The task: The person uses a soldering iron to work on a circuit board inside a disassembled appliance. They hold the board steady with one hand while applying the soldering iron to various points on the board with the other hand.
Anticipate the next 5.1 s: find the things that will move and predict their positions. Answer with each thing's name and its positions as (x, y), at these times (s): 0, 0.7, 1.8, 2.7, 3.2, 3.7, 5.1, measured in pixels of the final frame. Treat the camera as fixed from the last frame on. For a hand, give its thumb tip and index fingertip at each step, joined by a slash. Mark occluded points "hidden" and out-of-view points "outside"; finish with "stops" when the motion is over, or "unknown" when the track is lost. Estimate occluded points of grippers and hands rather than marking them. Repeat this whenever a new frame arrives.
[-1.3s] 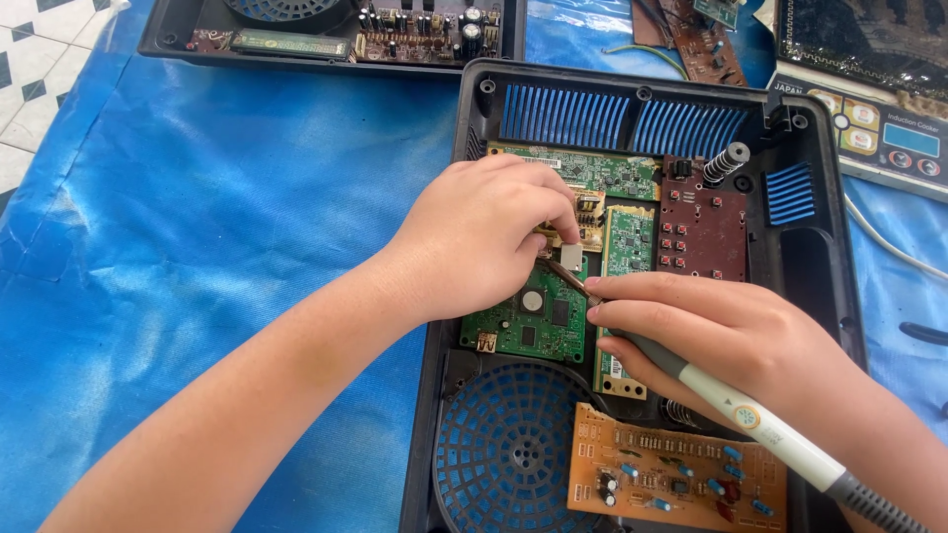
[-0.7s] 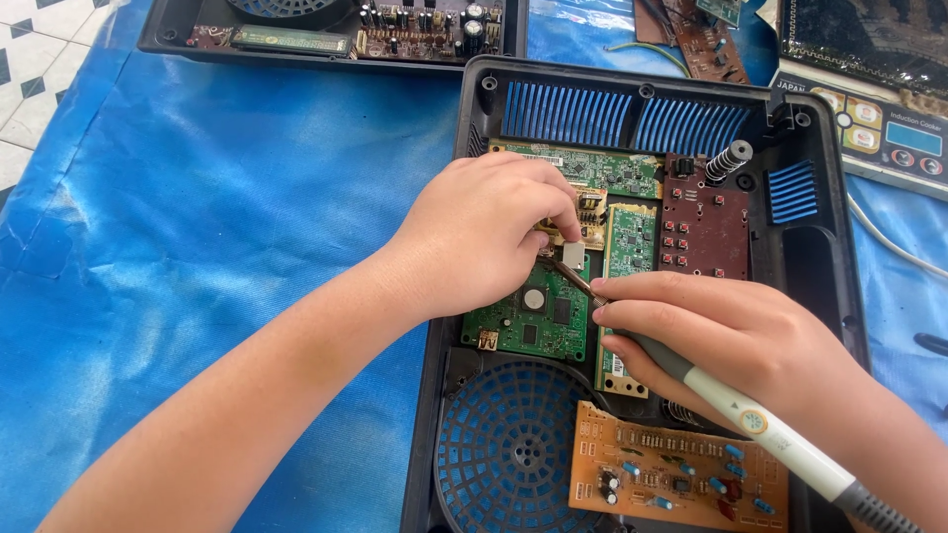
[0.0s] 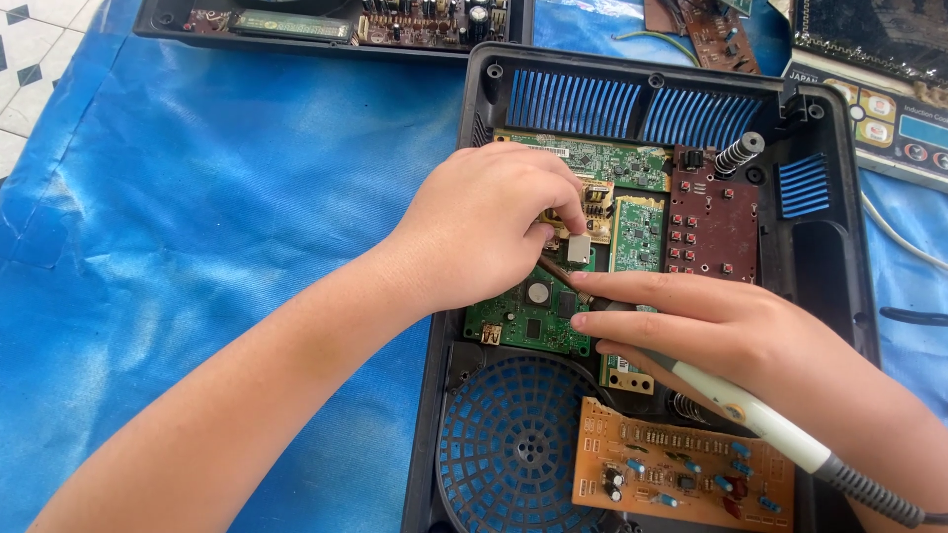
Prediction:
white and grey soldering iron: (702, 382) (694, 383) (691, 396) (689, 373) (681, 375) (685, 373) (688, 382)
left hand: (548, 220)/(573, 237) (546, 220)/(571, 236) (519, 206)/(558, 250) (516, 201)/(503, 230) (515, 205)/(503, 233) (517, 204)/(506, 234) (509, 201)/(519, 236)
right hand: (638, 361)/(575, 326) (648, 353)/(580, 321) (629, 372)/(579, 346) (624, 362)/(563, 311) (629, 369)/(557, 321) (619, 358)/(563, 317) (622, 364)/(572, 330)

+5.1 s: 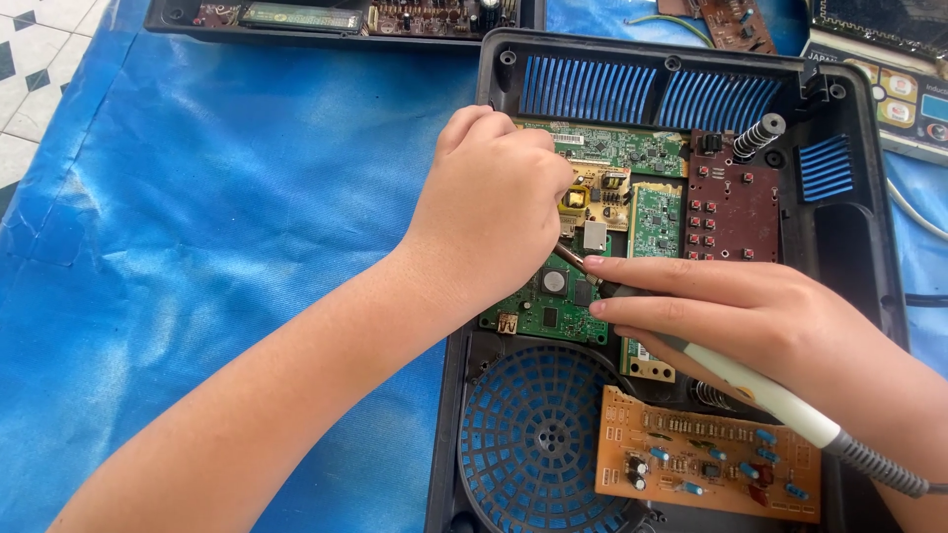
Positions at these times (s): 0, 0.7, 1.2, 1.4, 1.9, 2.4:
right hand: (645, 347)/(593, 313) (649, 346)/(591, 309) (645, 346)/(591, 314) (650, 353)/(580, 310) (659, 355)/(581, 312) (627, 363)/(582, 318)

